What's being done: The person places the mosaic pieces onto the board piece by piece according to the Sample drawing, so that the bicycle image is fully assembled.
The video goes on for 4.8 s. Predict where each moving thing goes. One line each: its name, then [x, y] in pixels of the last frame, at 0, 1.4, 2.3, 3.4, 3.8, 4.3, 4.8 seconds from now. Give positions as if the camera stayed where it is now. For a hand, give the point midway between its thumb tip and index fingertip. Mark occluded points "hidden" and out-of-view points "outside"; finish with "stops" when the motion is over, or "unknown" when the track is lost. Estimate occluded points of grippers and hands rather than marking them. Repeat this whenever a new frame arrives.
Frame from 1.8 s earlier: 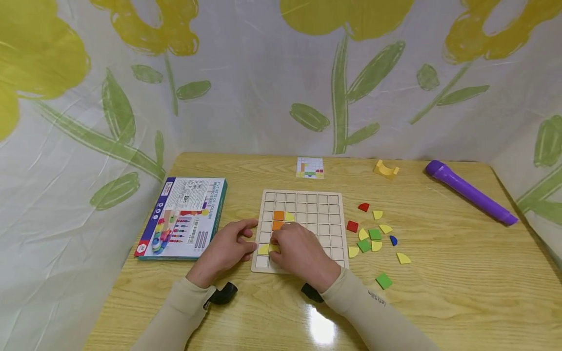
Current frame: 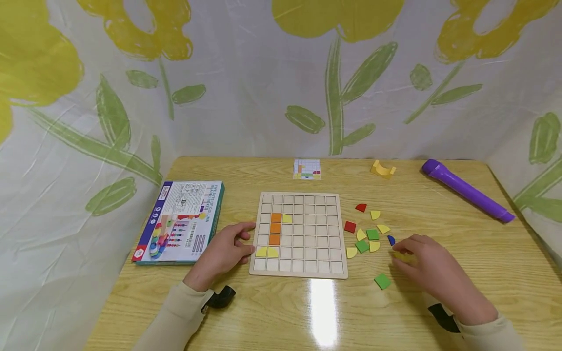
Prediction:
yellow quarter-circle tile: [361, 234] [361, 234] [360, 231] [264, 257] [260, 261] stops
right hand: [384, 256] [358, 238] [350, 232] [260, 257] [253, 263] stops

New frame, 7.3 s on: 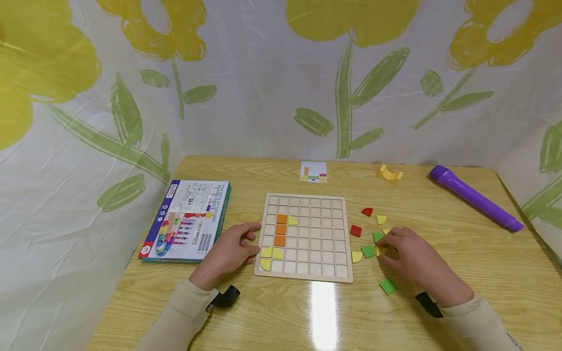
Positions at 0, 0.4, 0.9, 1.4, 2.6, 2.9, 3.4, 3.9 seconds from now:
yellow quarter-circle tile: [380, 251] [382, 251] [358, 245] [302, 251] [277, 263] stops
right hand: [370, 251] [370, 250] [348, 245] [294, 253] [270, 264] [270, 264] [270, 264] [273, 259]

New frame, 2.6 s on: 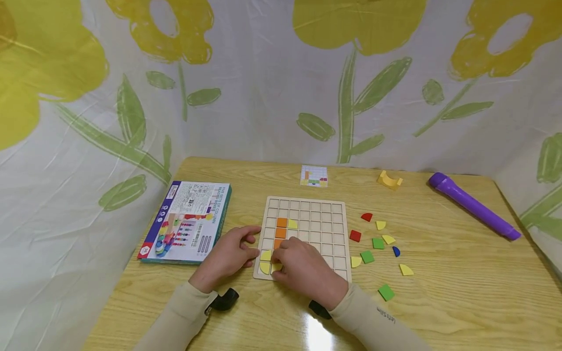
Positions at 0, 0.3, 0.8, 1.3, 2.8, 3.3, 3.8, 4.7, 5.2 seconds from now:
green square tile: [386, 292] [386, 292] [386, 292] [386, 292] [385, 290] [366, 280] [316, 253] [291, 257] [289, 257]
right hand: [269, 267] [269, 267] [269, 267] [273, 262] [372, 290] [353, 279] [307, 254] [282, 256] [282, 257]

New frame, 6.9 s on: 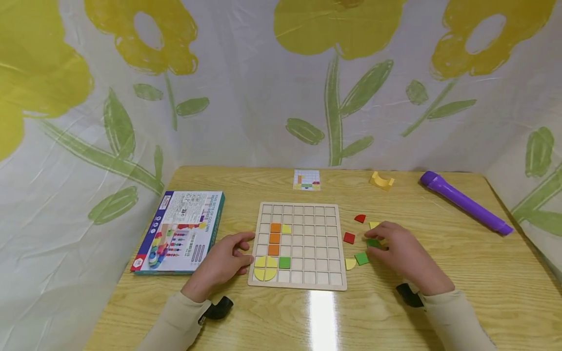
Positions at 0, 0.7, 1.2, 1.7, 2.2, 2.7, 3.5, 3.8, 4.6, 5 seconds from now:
green square tile: [373, 243] [372, 243] [370, 245] [339, 245] [302, 260] [296, 263] stops
right hand: [357, 242] [360, 244] [357, 246] [330, 245] [293, 260] [289, 262] [288, 261] [288, 262] [335, 253] [353, 258]

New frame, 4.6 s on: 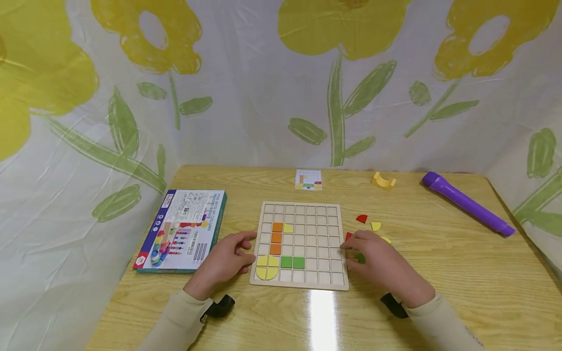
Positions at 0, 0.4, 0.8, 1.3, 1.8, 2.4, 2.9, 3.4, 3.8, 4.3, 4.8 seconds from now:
green square tile: [361, 258] [363, 257] [363, 259] [365, 259] [353, 254] [316, 256] [310, 262] stops
right hand: [337, 253] [354, 257] [354, 258] [356, 259] [345, 254] [310, 258] [304, 261] [305, 263] [305, 262] [304, 262] [331, 233]

